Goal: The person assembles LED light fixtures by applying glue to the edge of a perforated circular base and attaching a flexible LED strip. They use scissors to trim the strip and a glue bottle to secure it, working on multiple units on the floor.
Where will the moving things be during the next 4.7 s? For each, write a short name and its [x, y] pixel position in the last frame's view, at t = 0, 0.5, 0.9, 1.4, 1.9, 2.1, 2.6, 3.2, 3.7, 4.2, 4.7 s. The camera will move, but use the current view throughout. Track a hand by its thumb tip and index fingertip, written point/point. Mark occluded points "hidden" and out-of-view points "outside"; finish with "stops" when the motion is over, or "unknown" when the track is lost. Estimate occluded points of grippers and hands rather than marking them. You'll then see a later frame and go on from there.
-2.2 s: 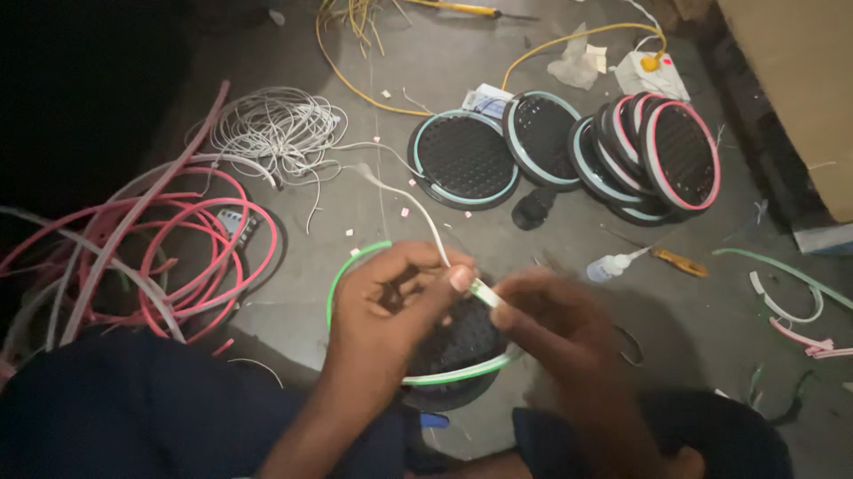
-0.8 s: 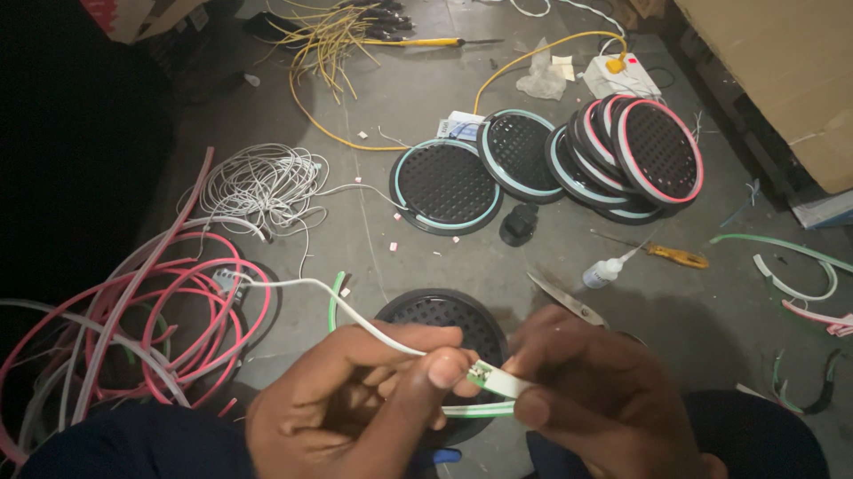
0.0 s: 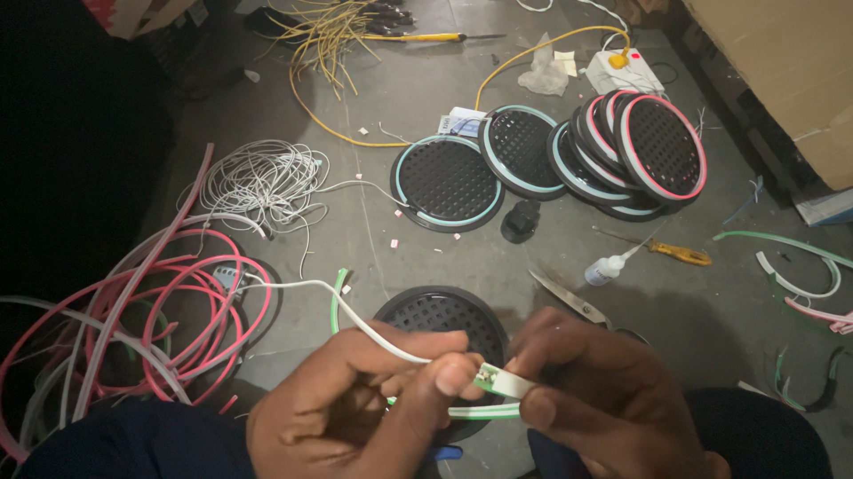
green LED strip with white wire: [477, 411] [444, 414] [434, 422] [436, 419] [446, 423] [448, 422] [454, 434] [459, 430] [457, 429] [469, 430] [479, 424]
black perforated round base: [443, 333] [443, 333] [443, 333] [414, 366] [418, 365] [417, 363] [429, 358] [432, 350] [426, 348] [445, 353] [436, 357]
small white glue bottle: [605, 270] [605, 270] [605, 270] [605, 270] [605, 270] [605, 270] [605, 270] [605, 270] [605, 270] [607, 276] [645, 250]
left hand: [444, 374]/[446, 356] [403, 293]/[402, 296] [370, 313]/[353, 320] [404, 356]/[362, 340] [398, 332]/[374, 296] [396, 339]/[371, 305] [402, 291]/[406, 278] [422, 307]/[435, 289] [416, 300]/[435, 284] [419, 305]/[443, 290] [411, 310]/[437, 289]
right hand: [532, 410]/[523, 391] [473, 330]/[476, 300] [473, 299]/[471, 285] [469, 318]/[461, 290] [485, 315]/[475, 303] [477, 302]/[464, 290] [477, 300]/[459, 286] [479, 298]/[458, 285] [477, 298]/[458, 287] [613, 290]/[649, 296] [649, 253]/[630, 253]

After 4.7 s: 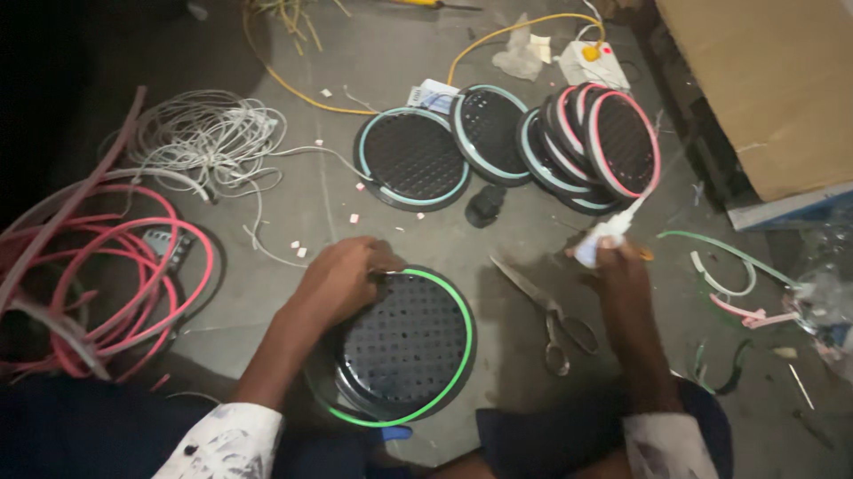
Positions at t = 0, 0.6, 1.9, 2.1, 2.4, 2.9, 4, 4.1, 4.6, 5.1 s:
green LED strip with white wire: [433, 403] [431, 403] [432, 398] [434, 396] [433, 394] [436, 395] [434, 387] [435, 383] [446, 393] [452, 382]
black perforated round base: [404, 341] [400, 343] [396, 344] [396, 343] [395, 339] [402, 339] [399, 334] [398, 327] [405, 323] [405, 321]
small white glue bottle: [602, 239] [503, 296] [477, 283] [498, 284] [525, 280] [573, 265] [579, 273] stops
left hand: [369, 286]/[398, 266] [365, 288]/[397, 264] [363, 283]/[393, 266] [364, 285]/[394, 265] [373, 290]/[395, 269] [400, 298]/[403, 268] [401, 329]/[390, 257] [406, 314]/[381, 252] [366, 270]/[374, 248] [371, 264]/[389, 245]
right hand: [607, 242]/[588, 241] [522, 312]/[514, 282] [503, 298]/[493, 273] [526, 302]/[513, 272] [533, 288]/[534, 269] [572, 270]/[587, 253] [451, 318]/[464, 347] [454, 300]/[467, 324] [461, 278]/[447, 257] [458, 264]/[439, 258]

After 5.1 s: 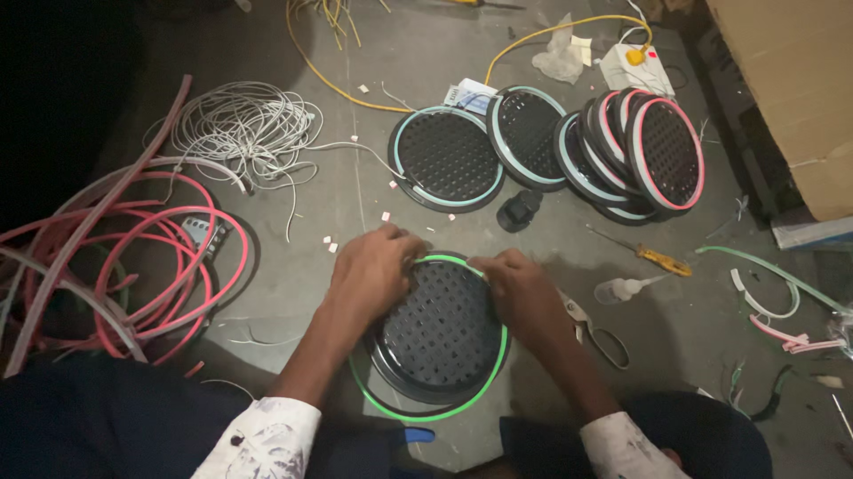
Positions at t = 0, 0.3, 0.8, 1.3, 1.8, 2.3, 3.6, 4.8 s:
small white glue bottle: [617, 290] [617, 290] [617, 290] [613, 291] [619, 280] [552, 300] [588, 283] [607, 267]
left hand: [405, 267]/[424, 249] [410, 274]/[434, 255] [424, 272]/[435, 255] [415, 287]/[441, 258] [427, 273]/[442, 260] [422, 278]/[443, 258] [425, 277]/[442, 258] [449, 312]/[442, 248]
right hand: [492, 273]/[473, 265] [490, 278]/[469, 262] [551, 286]/[553, 276] [610, 306]/[623, 282] [614, 288]/[608, 264] [564, 313]/[562, 289] [601, 298]/[598, 277] [465, 340]/[490, 347]

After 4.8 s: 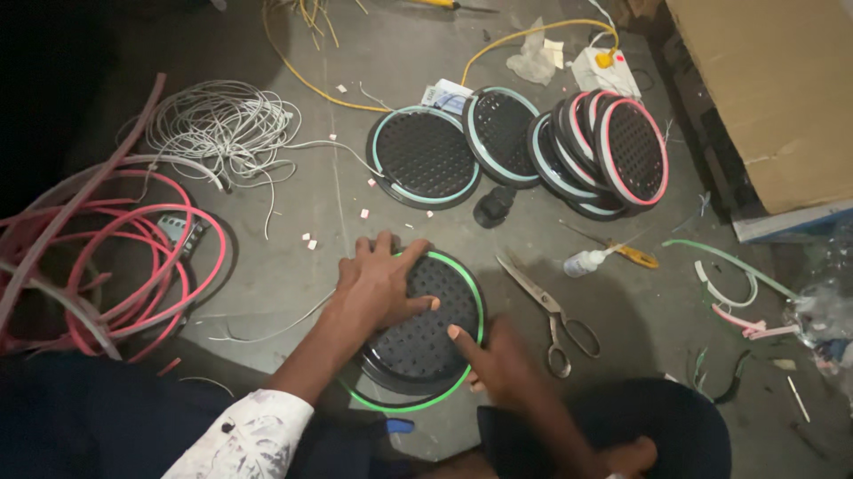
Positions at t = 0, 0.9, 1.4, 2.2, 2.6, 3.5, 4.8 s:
green LED strip with white wire: [453, 387] [482, 375] [481, 371] [489, 366] [492, 367] [502, 356] [493, 334]
black perforated round base: [418, 321] [437, 313] [436, 310] [438, 313] [437, 314] [440, 316] [429, 321]
small white glue bottle: [584, 262] [584, 262] [584, 262] [584, 262] [584, 262] [611, 250] [493, 259]
left hand: [434, 307]/[426, 244] [393, 264]/[413, 243] [415, 283]/[411, 237] [389, 268]/[400, 245] [391, 273]/[405, 251] [395, 283]/[405, 255] [385, 268]/[398, 257]
right hand: [450, 333]/[476, 341] [497, 277]/[476, 254] [490, 295]/[501, 276] [492, 276]/[476, 255] [488, 276]/[469, 258] [597, 245]/[608, 245] [508, 272]/[506, 246]

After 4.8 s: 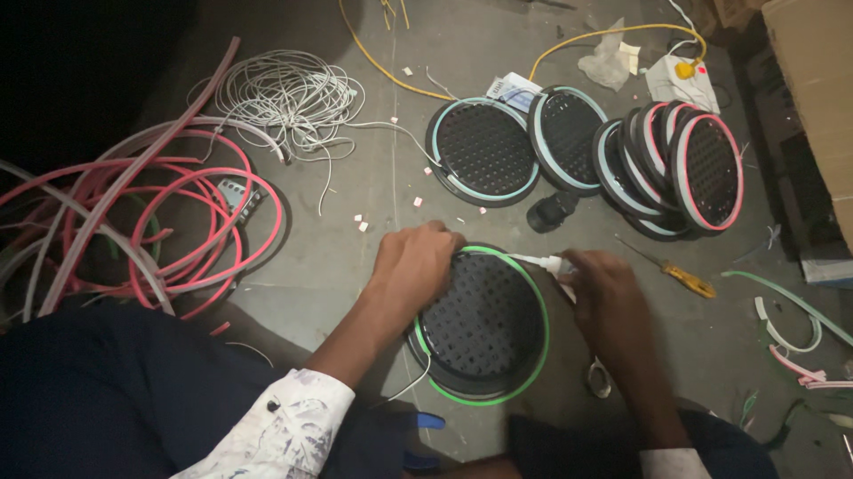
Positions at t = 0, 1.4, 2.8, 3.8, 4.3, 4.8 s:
green LED strip with white wire: [545, 343] [546, 308] [519, 254] [518, 253] [528, 259] [524, 257]
small white glue bottle: [558, 266] [556, 244] [638, 273] [638, 273] [637, 273] [689, 262]
left hand: [440, 261]/[454, 251] [438, 279]/[419, 252] [433, 262]/[412, 271] [445, 269]/[469, 247] stops
right hand: [568, 282]/[570, 254] [558, 256]/[556, 240] [519, 287]/[534, 270] [553, 284]/[532, 262] [639, 292]/[657, 278] [683, 273]/[677, 255]

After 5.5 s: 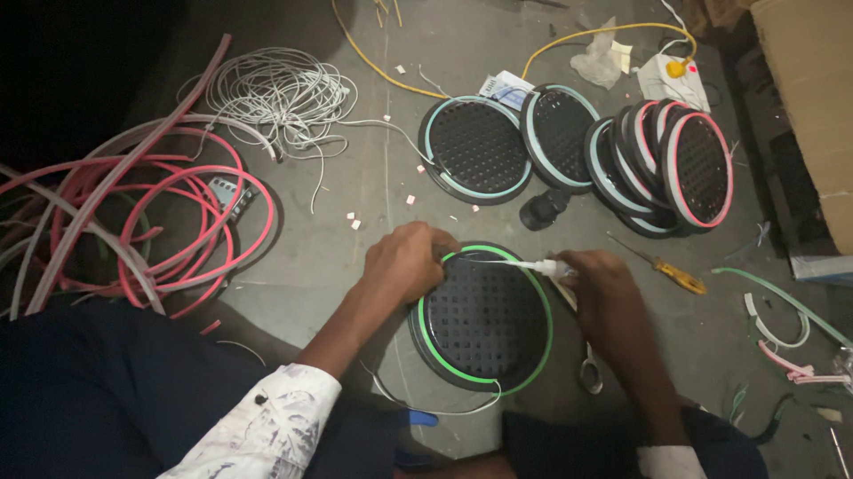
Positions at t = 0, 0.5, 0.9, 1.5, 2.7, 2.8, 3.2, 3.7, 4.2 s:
green LED strip with white wire: [504, 253] [502, 252] [504, 252] [512, 257] [489, 248] [489, 249] [487, 249] [493, 248] [494, 250]
small white glue bottle: [554, 269] [552, 259] [573, 261] [646, 283] [648, 284] [648, 284] [648, 284] [648, 281] [672, 274]
right hand: [567, 281]/[564, 258] [565, 272]/[563, 249] [583, 274]/[583, 254] [640, 289]/[667, 286] [537, 275]/[529, 258] [540, 275]/[525, 257] [539, 278]/[519, 257] [621, 287]/[637, 291] [669, 270]/[673, 261]

